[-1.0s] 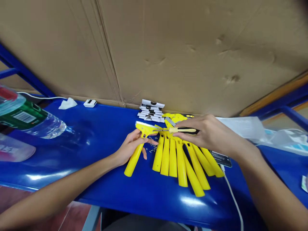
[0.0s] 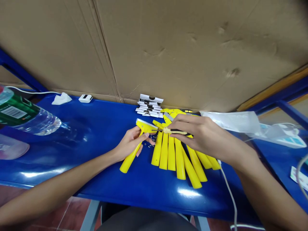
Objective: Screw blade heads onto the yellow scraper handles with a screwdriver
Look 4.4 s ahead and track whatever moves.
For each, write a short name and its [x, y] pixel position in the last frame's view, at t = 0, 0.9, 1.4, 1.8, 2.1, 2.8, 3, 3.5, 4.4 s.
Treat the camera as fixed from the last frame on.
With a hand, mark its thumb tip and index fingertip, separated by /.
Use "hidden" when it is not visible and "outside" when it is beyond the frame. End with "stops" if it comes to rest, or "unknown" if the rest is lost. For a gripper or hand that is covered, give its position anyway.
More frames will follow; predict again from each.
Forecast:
yellow and black screwdriver: [172, 131] [174, 122] [175, 124] [175, 123] [174, 120] [175, 121] [175, 122] [174, 122] [166, 129]
right hand: [173, 132]/[168, 133] [174, 126]/[170, 115] [176, 129]/[169, 115] [175, 127]/[171, 115] [174, 124]/[170, 113] [173, 126]/[171, 115] [173, 126]/[170, 117] [177, 127]/[171, 120] [166, 136]/[159, 126]

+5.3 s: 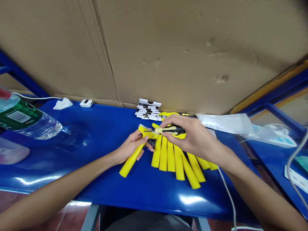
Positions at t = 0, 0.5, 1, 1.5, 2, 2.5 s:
right hand: [163, 131]/[161, 128] [162, 129]/[164, 123] [164, 129]/[162, 121] [164, 129]/[162, 117] [162, 131]/[159, 117] [163, 132]/[159, 116]

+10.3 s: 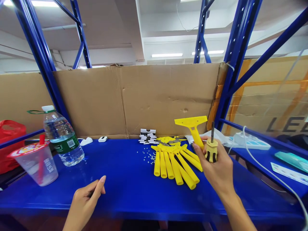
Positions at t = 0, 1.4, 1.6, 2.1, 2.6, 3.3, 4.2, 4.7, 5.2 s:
yellow and black screwdriver: [211, 148] [196, 131] [191, 133] [183, 133] [176, 134] [169, 137] [178, 134] [193, 133] [187, 132]
yellow scraper handle: [196, 135] [186, 135] [182, 138] [176, 142] [173, 151] [171, 159] [172, 155] [179, 148] [176, 151]
silver scraper blade: hidden hidden hidden hidden [167, 125] [157, 136] [163, 136] [177, 128] [172, 130]
yellow blade clamp plate: hidden hidden hidden hidden hidden hidden hidden [166, 139] [156, 135]
left hand: [107, 179]/[100, 197] [165, 138]/[165, 138] [164, 144]/[168, 142] [172, 130]/[168, 129] [171, 126]/[169, 126] [165, 138]/[164, 138] [158, 130]/[162, 134] [164, 141]/[163, 140] unknown
right hand: [196, 144]/[199, 143] [185, 129]/[185, 132] [182, 129]/[181, 134] [174, 130]/[174, 135] [165, 138]/[171, 139] [159, 142]/[165, 144] [167, 136]/[173, 139] [182, 131]/[185, 134] [177, 131]/[180, 136]

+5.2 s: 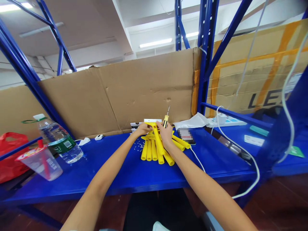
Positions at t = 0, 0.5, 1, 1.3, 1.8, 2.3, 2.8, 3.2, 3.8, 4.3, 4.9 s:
yellow and black screwdriver: [166, 120] [161, 122] [159, 123] [155, 126] [155, 127] [145, 122] [147, 127] [148, 126] [146, 127] stops
yellow scraper handle: [157, 137] [157, 141] [157, 142] [156, 145] [157, 146] [149, 139] [150, 141] [151, 141] [149, 141] stops
silver scraper blade: [153, 121] [150, 125] [148, 126] [144, 132] hidden hidden hidden hidden hidden hidden [137, 127]
yellow blade clamp plate: [142, 127] [129, 124] [126, 119] [138, 123] [147, 129] [138, 126] [142, 128] [142, 128] [140, 127] [139, 129] [138, 130]
right hand: [156, 121]/[160, 125] [152, 125]/[158, 127] [150, 127]/[156, 129] [147, 131]/[152, 132] [149, 132]/[153, 133] [139, 125]/[143, 126] [141, 129]/[142, 131] [140, 129]/[143, 130] [138, 129]/[141, 131] [136, 130]/[141, 131] [135, 129]/[140, 131]

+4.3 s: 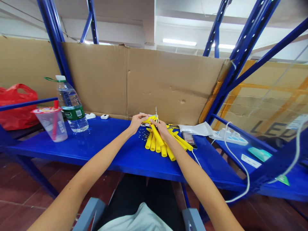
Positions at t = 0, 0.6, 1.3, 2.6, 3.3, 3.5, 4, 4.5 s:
yellow and black screwdriver: [157, 118] [157, 118] [156, 118] [158, 119] [157, 119] [157, 119] [160, 115] [155, 110]
silver scraper blade: hidden [149, 116] [149, 116] hidden hidden hidden [154, 112] [153, 113]

